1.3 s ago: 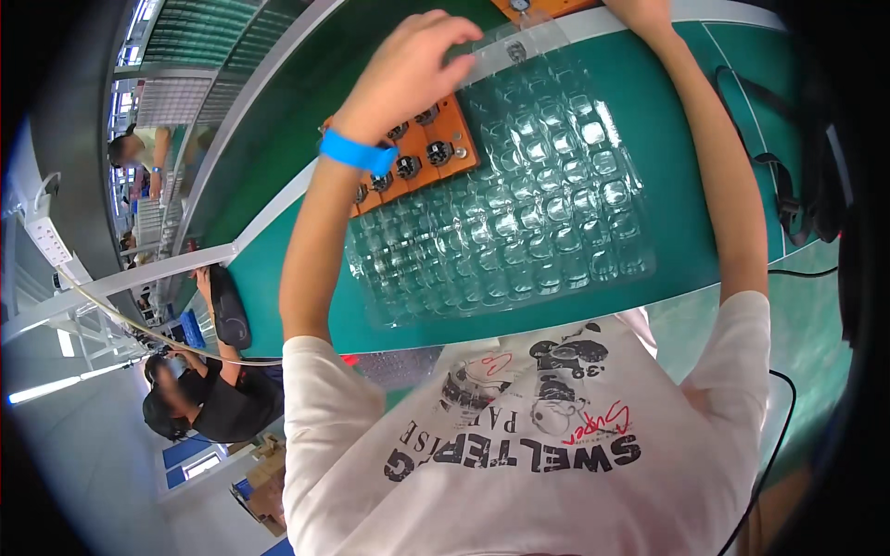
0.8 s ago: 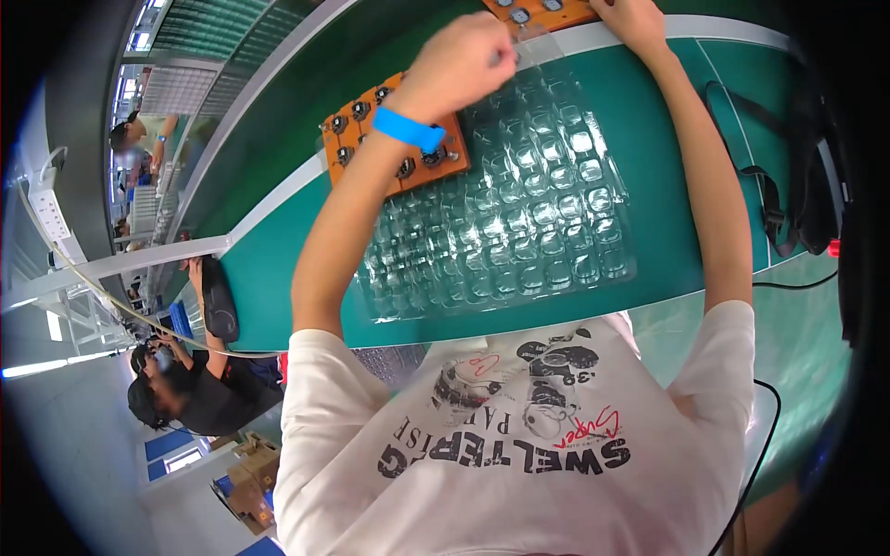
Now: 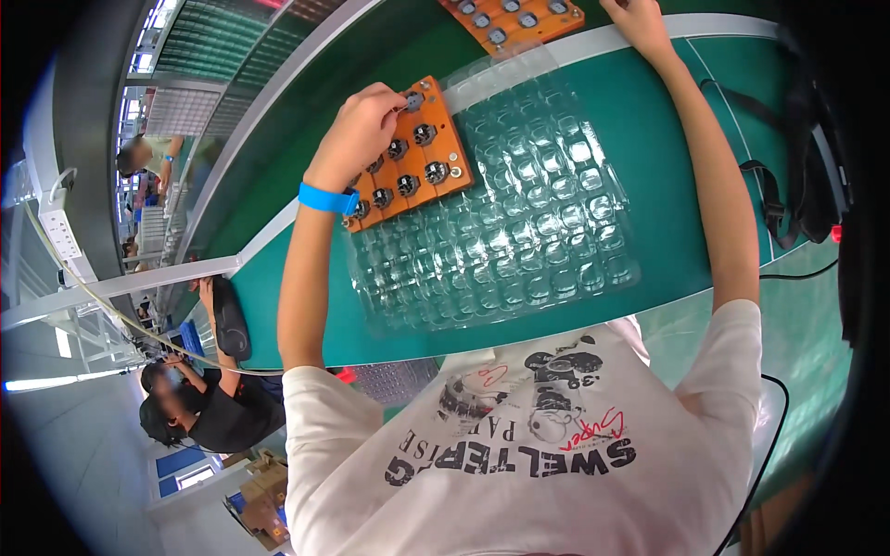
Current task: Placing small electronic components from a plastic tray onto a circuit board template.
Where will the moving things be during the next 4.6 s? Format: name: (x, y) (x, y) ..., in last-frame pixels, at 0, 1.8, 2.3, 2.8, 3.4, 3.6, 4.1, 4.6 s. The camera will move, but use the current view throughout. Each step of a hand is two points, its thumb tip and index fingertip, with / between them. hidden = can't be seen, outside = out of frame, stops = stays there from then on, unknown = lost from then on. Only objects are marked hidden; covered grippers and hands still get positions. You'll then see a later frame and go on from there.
left hand: (405, 114)/(403, 106) (410, 104)/(408, 100) (408, 104)/(408, 99) (307, 155)/(314, 153) (378, 125)/(373, 119) (377, 122)/(376, 119) (381, 117)/(381, 117) (326, 145)/(332, 141)

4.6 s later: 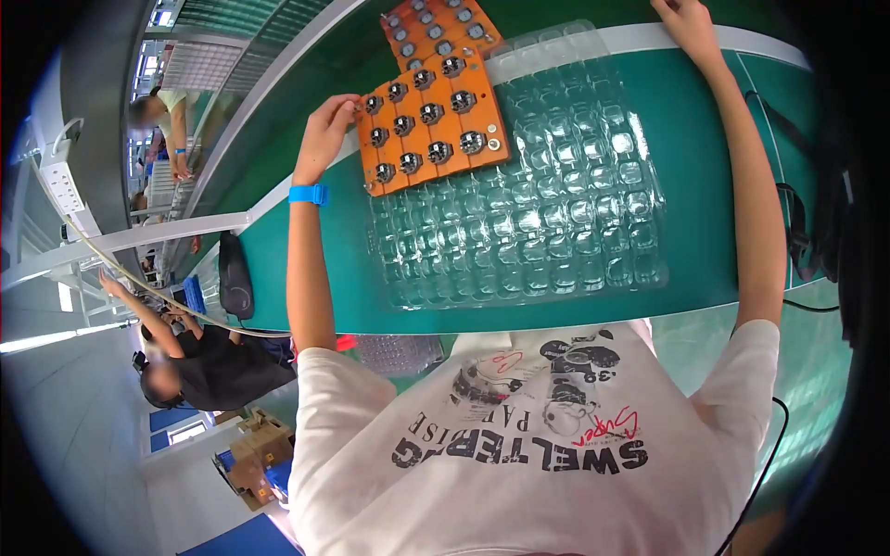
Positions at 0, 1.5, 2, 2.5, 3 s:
orange template board with black components: (430, 121) outside (494, 4) (486, 8) (485, 11)
small round black electronic component: (452, 65) outside outside outside outside
left hand: (352, 104)/(359, 100) outside outside outside (369, 38)/(373, 33)
right hand: outside/(663, 7) outside/(649, 12) (635, 0)/(644, 13) outside/(649, 14) (647, 3)/(657, 16)

